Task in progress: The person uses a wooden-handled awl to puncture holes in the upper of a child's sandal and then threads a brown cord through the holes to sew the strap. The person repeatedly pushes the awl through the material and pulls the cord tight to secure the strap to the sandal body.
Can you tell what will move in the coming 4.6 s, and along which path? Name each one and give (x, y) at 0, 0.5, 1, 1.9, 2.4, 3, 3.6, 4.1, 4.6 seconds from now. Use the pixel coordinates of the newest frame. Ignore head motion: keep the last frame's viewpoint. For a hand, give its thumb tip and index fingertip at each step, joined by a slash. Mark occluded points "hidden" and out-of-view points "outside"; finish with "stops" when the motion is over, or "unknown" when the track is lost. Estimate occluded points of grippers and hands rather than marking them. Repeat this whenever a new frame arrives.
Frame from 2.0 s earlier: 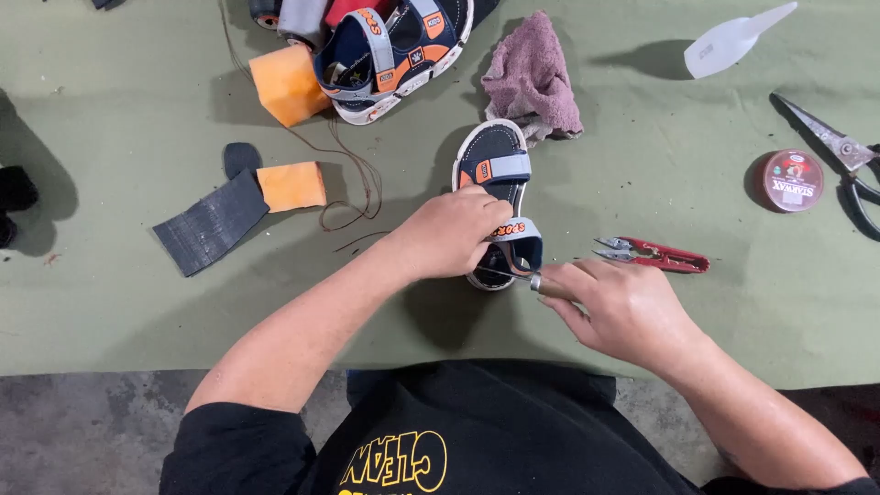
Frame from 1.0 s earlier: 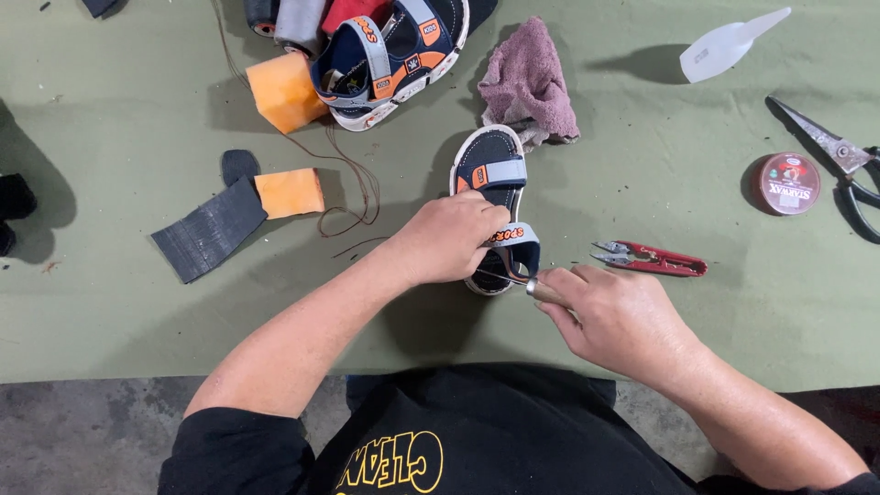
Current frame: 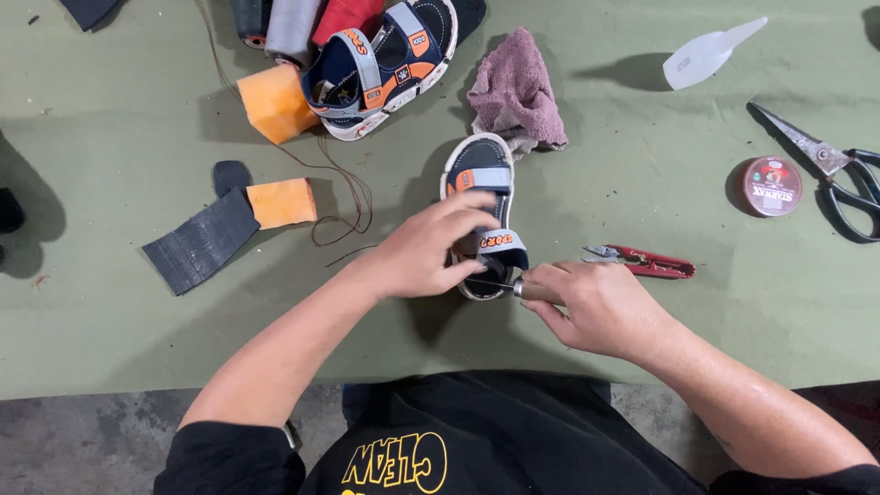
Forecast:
navy and orange child's sandal: (485, 220) (481, 215) (481, 211) (485, 217) (483, 214) (481, 219) (483, 218) (492, 215) (493, 203)
wooden-handled awl: (531, 290) (528, 284) (527, 281) (519, 287) (522, 288) (525, 290) (525, 290) (528, 290) (493, 285)
short brown cord: (352, 253) (352, 253) (352, 253) (352, 253) (441, 286) (443, 273) (445, 261) (437, 249) (388, 240)
left hand: (478, 265)/(497, 224) (450, 260)/(461, 219) (453, 262)/(454, 226) (462, 263)/(467, 212) (433, 288)/(438, 287) (440, 279)/(445, 275) (444, 265)/(438, 265) (432, 255)/(434, 251) (461, 273)/(437, 256)
right hand: (530, 304)/(534, 288) (531, 297)/(532, 281) (529, 292)/(527, 280) (516, 298)/(510, 293) (519, 300)/(515, 283) (519, 305)/(515, 284) (520, 304)/(516, 284) (521, 298)/(514, 282) (495, 295)/(489, 280)

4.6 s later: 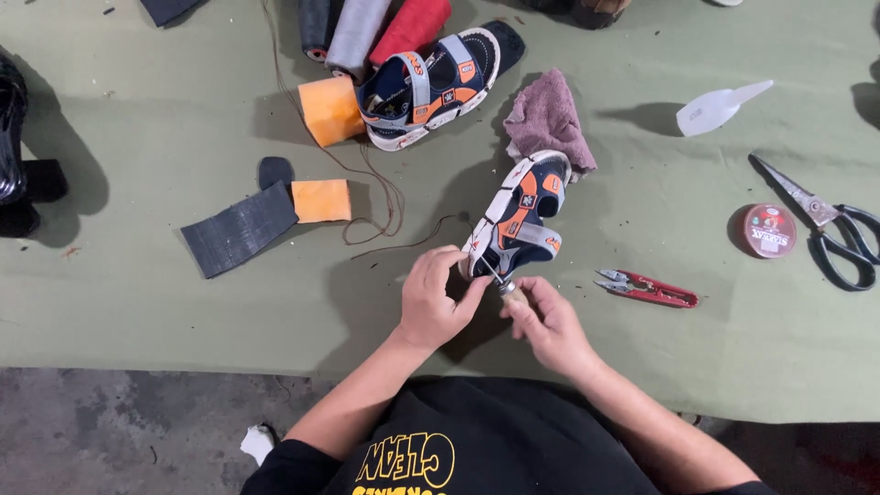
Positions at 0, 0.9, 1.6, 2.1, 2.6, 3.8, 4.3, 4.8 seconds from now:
wooden-handled awl: (512, 293) (507, 291) (509, 289) (516, 293) (520, 295) (522, 310) (541, 316) (554, 322)
short brown cord: (419, 241) (424, 239) (423, 239) (425, 240) (425, 240) (444, 250) (425, 255) (418, 253)
left hand: (486, 277)/(466, 258) (465, 263)/(462, 251) (462, 264)/(466, 252) (464, 264)/(466, 255) (462, 262)/(465, 253) (448, 250)/(451, 242) (484, 294)/(475, 282) (498, 280)/(494, 274)
right hand: (513, 302)/(507, 289) (499, 310)/(492, 288) (497, 307)/(496, 285) (500, 313)/(509, 292) (503, 313)/(512, 293) (516, 325)/(509, 286) (534, 333)/(522, 292) (543, 337)/(533, 296)

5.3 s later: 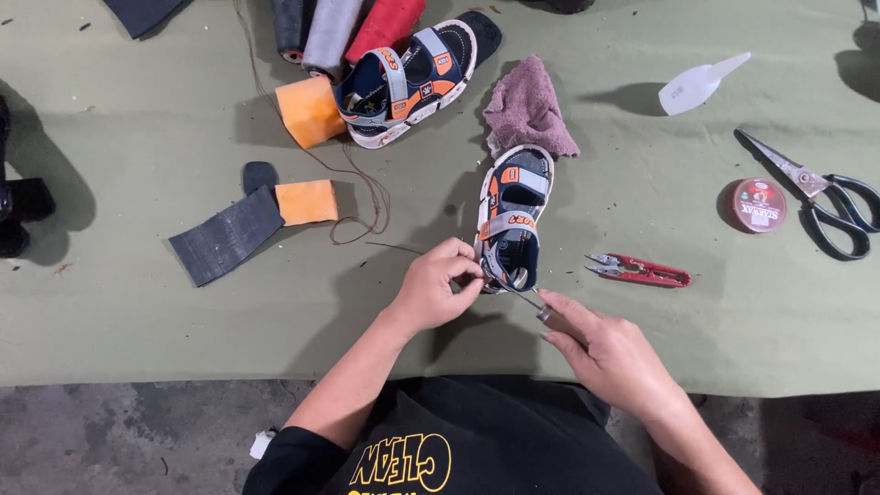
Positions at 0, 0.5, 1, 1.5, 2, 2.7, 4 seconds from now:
navy and orange child's sandal: (513, 216) (513, 217) (514, 218) (516, 200) (514, 187) (518, 182) (516, 176)
wooden-handled awl: (551, 319) (548, 315) (596, 313) (611, 278) stops
left hand: (477, 282)/(480, 281) (476, 278)/(471, 284) (480, 272)/(483, 274) (481, 269)/(483, 267) (480, 246)/(484, 247) (493, 243)/(494, 243) (482, 245)/(495, 239)
right hand: (550, 336)/(541, 292) (544, 331)/(541, 297) (508, 324)/(503, 308) (507, 278)/(500, 243) (503, 257)/(507, 267) (510, 257)/(507, 262) (504, 247)/(497, 256)

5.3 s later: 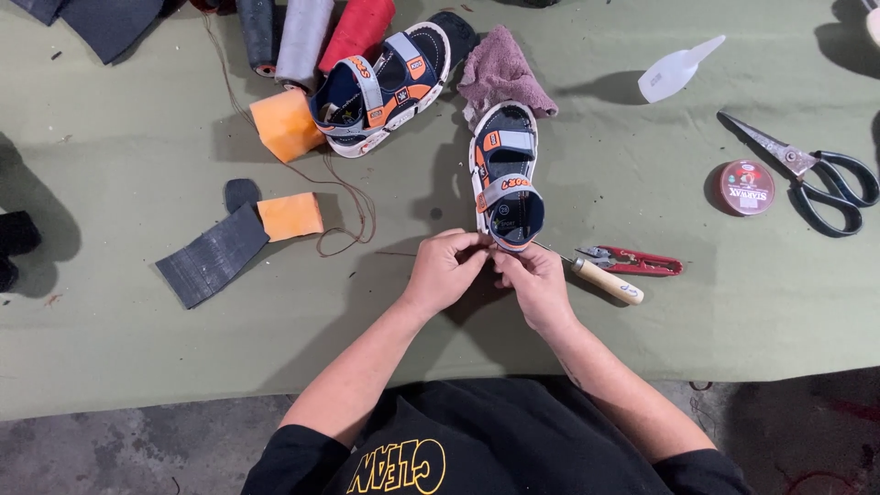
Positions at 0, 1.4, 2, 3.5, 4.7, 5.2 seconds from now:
navy and orange child's sandal: (506, 176) (498, 192) (498, 191) (510, 168) stops
short brown cord: (403, 254) (465, 250) (461, 245) (472, 225) (459, 168) (456, 164)
left hand: (483, 253)/(494, 241) (468, 239)/(464, 252) (464, 236)/(457, 252) (466, 229)/(463, 235) (444, 147)/(448, 156) (443, 147)/(448, 157)
right hand: (495, 253)/(493, 251) (479, 279)/(485, 259) (480, 273)/(481, 257) (508, 230)/(514, 239) (497, 228)/(498, 236) (502, 236)/(497, 241)

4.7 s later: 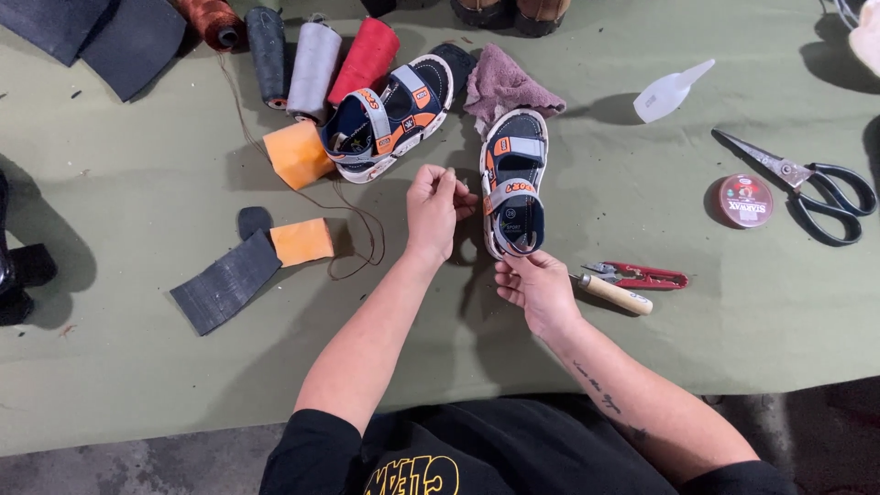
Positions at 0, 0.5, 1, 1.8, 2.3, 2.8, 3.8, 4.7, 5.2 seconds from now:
navy and orange child's sandal: (514, 183) (516, 184) (514, 187) (520, 201) (498, 238) (505, 230) (508, 241) (497, 248) (497, 248)
wooden-handled awl: (606, 290) (606, 290) (606, 290) (606, 290) (606, 290) (606, 290) (586, 304) (542, 323) (546, 324)
short brown cord: (465, 191) (461, 187) (461, 201) (480, 232) (484, 278) (488, 289) (397, 268) stops
left hand: (450, 172)/(454, 180) (449, 172)/(454, 182) (480, 254)/(478, 233) (486, 259)/(492, 260) (485, 296)/(486, 299) (469, 303)/(468, 307) (535, 294)/(530, 266) (495, 279)/(502, 284) (497, 275)/(503, 278)
right hand: (504, 248)/(505, 255) (509, 256)/(504, 260) (513, 259)/(516, 261) (532, 268)/(526, 275) (527, 293)/(529, 299) (555, 278)/(553, 278) (592, 337)/(603, 317) (541, 337)/(537, 308) (547, 334)/(542, 306)

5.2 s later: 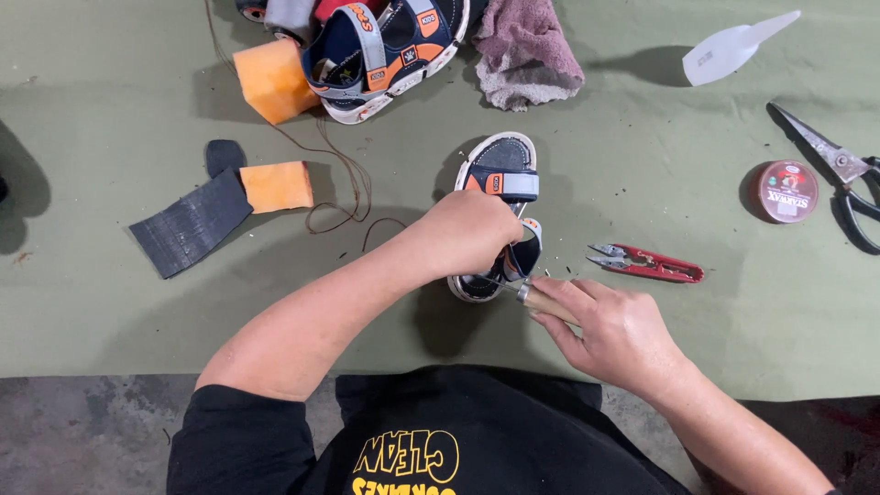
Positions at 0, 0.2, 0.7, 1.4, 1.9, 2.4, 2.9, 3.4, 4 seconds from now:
wooden-handled awl: (540, 301) (533, 292) (551, 325) (502, 277) (537, 266) (503, 260) (498, 261) (499, 260) (558, 350)
short brown cord: (381, 223) (381, 223) (381, 223) (381, 223) (400, 237) (446, 255) (436, 256) (443, 259) hidden
left hand: (493, 244)/(500, 248) (493, 244)/(502, 247) (491, 277)/(512, 252) (464, 299)/(459, 271) (460, 279)/(455, 288) (433, 236)/(433, 249) (418, 238)/(418, 249) (443, 271)/(437, 243) (507, 270)/(538, 176)
right hand: (540, 316)/(538, 285) (539, 302)/(533, 278) (559, 338)/(547, 318) (493, 303)/(515, 280) (512, 288)/(530, 279) (503, 281)/(516, 270) (499, 285)/(515, 277) (491, 290)/(506, 280) (555, 377)/(544, 351)

